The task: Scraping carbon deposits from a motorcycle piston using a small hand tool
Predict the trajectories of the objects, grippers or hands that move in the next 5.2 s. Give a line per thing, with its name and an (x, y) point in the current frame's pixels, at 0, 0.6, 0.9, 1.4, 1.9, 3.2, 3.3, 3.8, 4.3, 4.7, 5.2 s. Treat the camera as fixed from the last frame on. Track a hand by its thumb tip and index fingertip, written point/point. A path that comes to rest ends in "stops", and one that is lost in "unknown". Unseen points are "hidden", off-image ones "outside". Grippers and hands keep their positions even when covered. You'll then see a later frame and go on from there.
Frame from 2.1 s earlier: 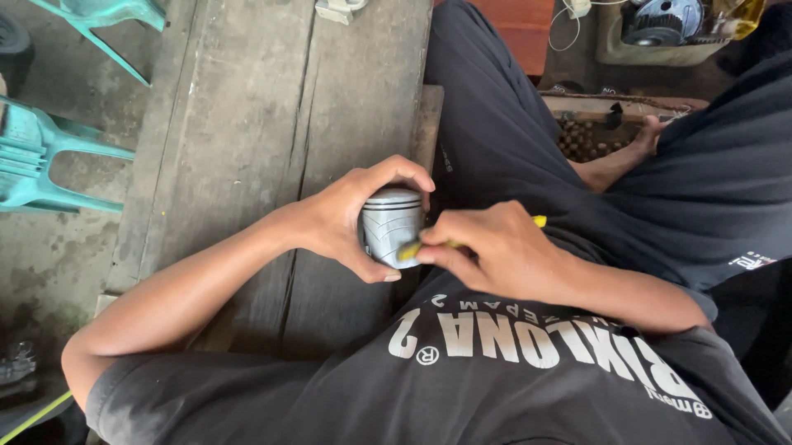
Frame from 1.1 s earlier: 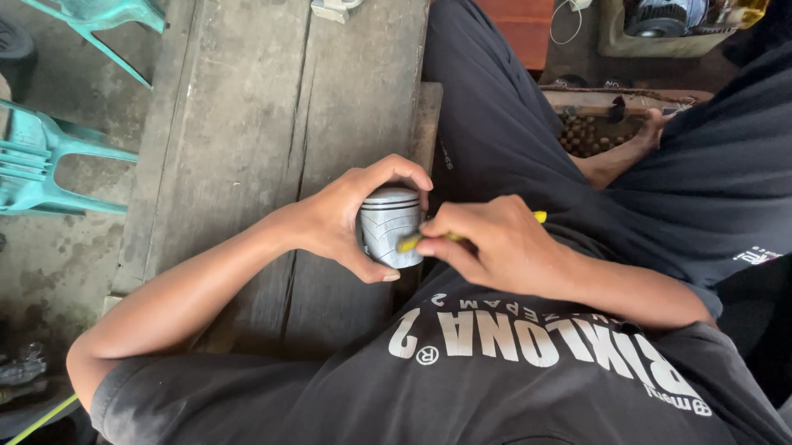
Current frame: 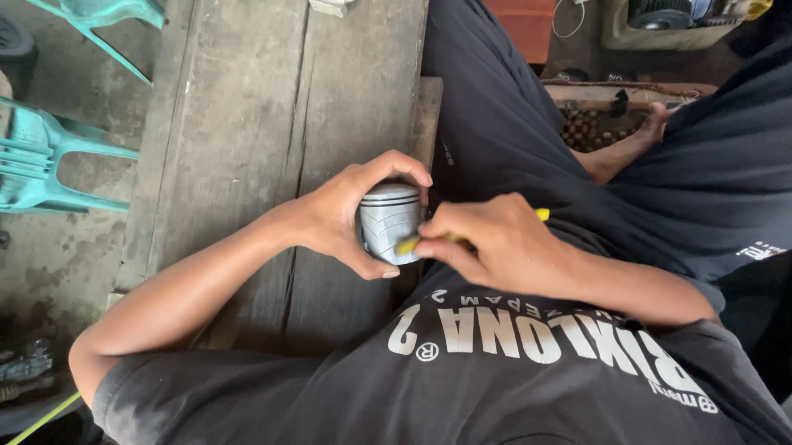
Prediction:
right hand: (427, 250)/(435, 238) (430, 227)/(438, 215) (428, 233)/(440, 226) (429, 231)/(438, 220) (428, 231)/(438, 219) (425, 261)/(435, 250) (430, 232)/(437, 211) (432, 237)/(423, 183) (430, 232)/(418, 173) (431, 260)/(406, 179) (430, 266)/(400, 187)

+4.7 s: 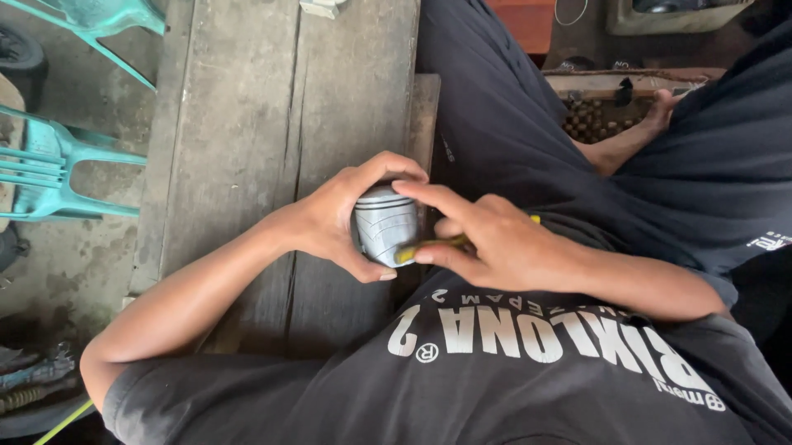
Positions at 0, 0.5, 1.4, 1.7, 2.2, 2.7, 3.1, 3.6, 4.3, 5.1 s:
small yellow-handled brush: (467, 240) (467, 243) (469, 217) (467, 227) (466, 228) (467, 228) (468, 227) (468, 224) (463, 234) (462, 243)
left hand: (381, 274)/(419, 183) (380, 274)/(424, 174) (379, 275)/(424, 158) (379, 275)/(422, 160) (379, 274)/(422, 156) (381, 273)/(423, 157) (381, 273)/(423, 152) (382, 275)/(422, 150) (381, 278)/(423, 156) (385, 280)/(425, 157)
right hand: (428, 258)/(398, 177) (427, 264)/(392, 185) (428, 229)/(400, 165) (427, 248)/(389, 177) (429, 251)/(390, 175) (428, 246)/(393, 174) (431, 248)/(400, 163) (427, 243)/(433, 230) (423, 256)/(436, 244) (424, 263)/(435, 251)

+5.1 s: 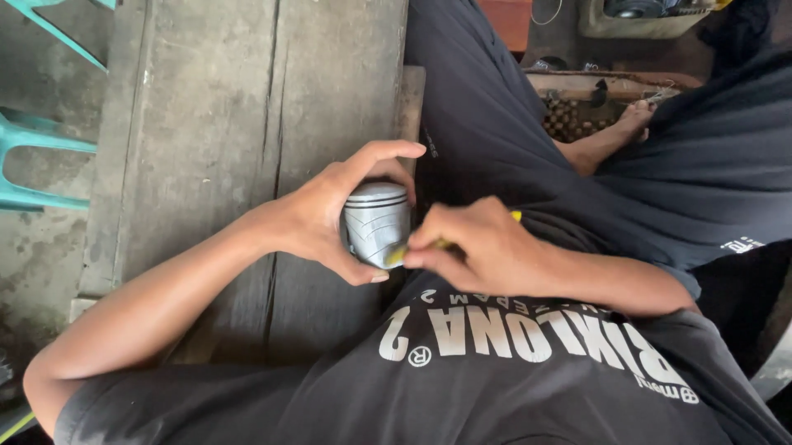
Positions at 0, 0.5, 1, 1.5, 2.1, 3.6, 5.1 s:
small yellow-handled brush: (453, 240) (457, 222) (461, 214) (458, 214) (462, 212) (455, 240) (469, 210)
right hand: (413, 260)/(426, 248) (416, 235)/(430, 230) (420, 226)/(434, 217) (419, 230)/(430, 218) (419, 226)/(434, 219) (412, 257)/(424, 248) (415, 223)/(430, 217)

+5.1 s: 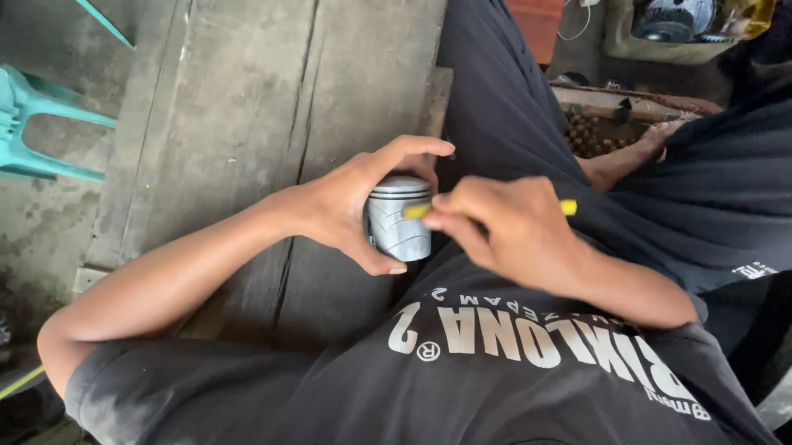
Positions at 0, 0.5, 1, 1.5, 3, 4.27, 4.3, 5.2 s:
silver motorcycle piston: (400, 219) (390, 225) (385, 218) (382, 218) (395, 211) (395, 214) stops
small yellow-handled brush: (486, 210) (478, 216) (467, 235) (457, 248) (471, 207) (473, 209) (468, 225) (470, 247)
left hand: (387, 270)/(447, 150) (384, 272)/(424, 158) (382, 270)/(419, 159) (379, 267)/(416, 162) (385, 262)/(441, 143) (386, 262)/(437, 150) (385, 263)/(436, 150) (391, 269)/(422, 171)
right hand: (432, 220)/(448, 214) (436, 218)/(442, 214) (429, 242)/(436, 231) (423, 260)/(432, 250) (430, 217)/(438, 211) (437, 226)/(443, 220) (433, 237)/(440, 233) (442, 252)/(451, 242)

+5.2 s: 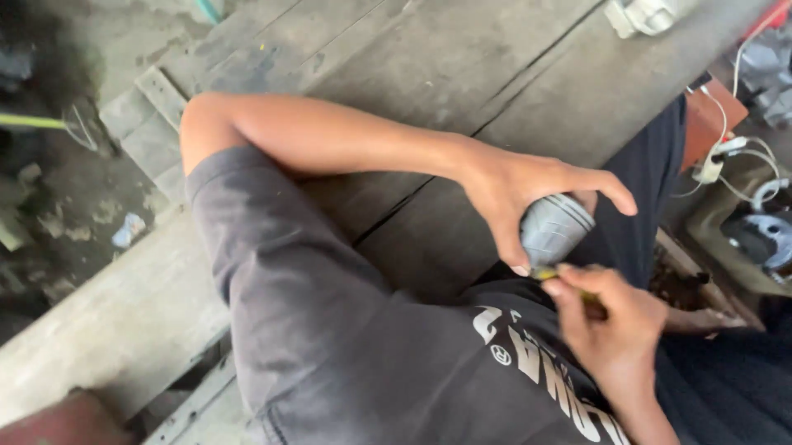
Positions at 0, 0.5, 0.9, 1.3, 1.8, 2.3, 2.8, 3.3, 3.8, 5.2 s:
small yellow-handled brush: (588, 294) (604, 286) (625, 271) (606, 290) (628, 275) (628, 268) (619, 270) (624, 267) (604, 277) (755, 348)
left hand: (512, 267)/(624, 210) (515, 266)/(623, 209) (510, 268)/(623, 208) (513, 267)/(636, 205) (517, 263)/(653, 208) (513, 263)/(646, 207) (515, 261)/(642, 205) (513, 262)/(643, 206) (508, 260)/(641, 203) (514, 265)/(646, 212)
right hand: (554, 283)/(572, 280) (569, 272)/(581, 264) (589, 252)/(598, 249) (567, 269)/(574, 270) (584, 256)/(592, 256) (585, 250)/(602, 248) (576, 254)/(594, 252) (578, 248)/(593, 246) (559, 262)/(572, 256) outside/(722, 315)

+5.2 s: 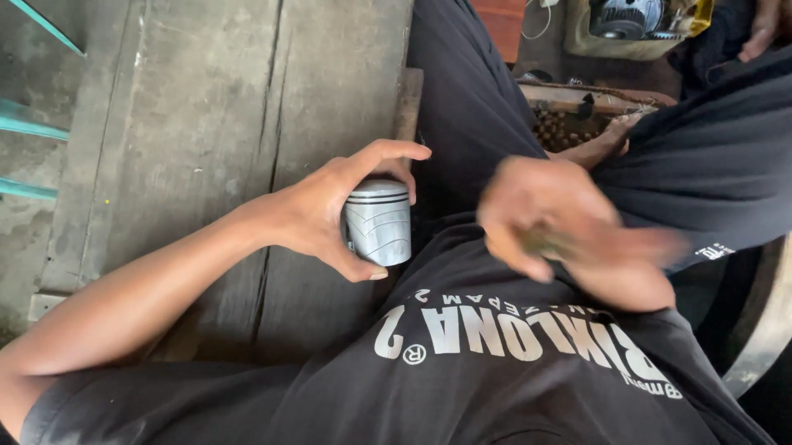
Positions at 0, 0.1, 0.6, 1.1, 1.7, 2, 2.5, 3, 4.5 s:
small yellow-handled brush: (540, 241) (586, 293) (634, 396) (610, 404) (465, 199) (461, 218) (446, 245) (463, 209) (457, 227)
right hand: (616, 249)/(504, 226) (693, 311)/(587, 282) outside/(583, 407) (774, 234)/(503, 348) (419, 220)/(419, 194) (411, 245)/(406, 233) (402, 267)/(395, 256) (413, 227)/(410, 216) (413, 245)/(399, 243)

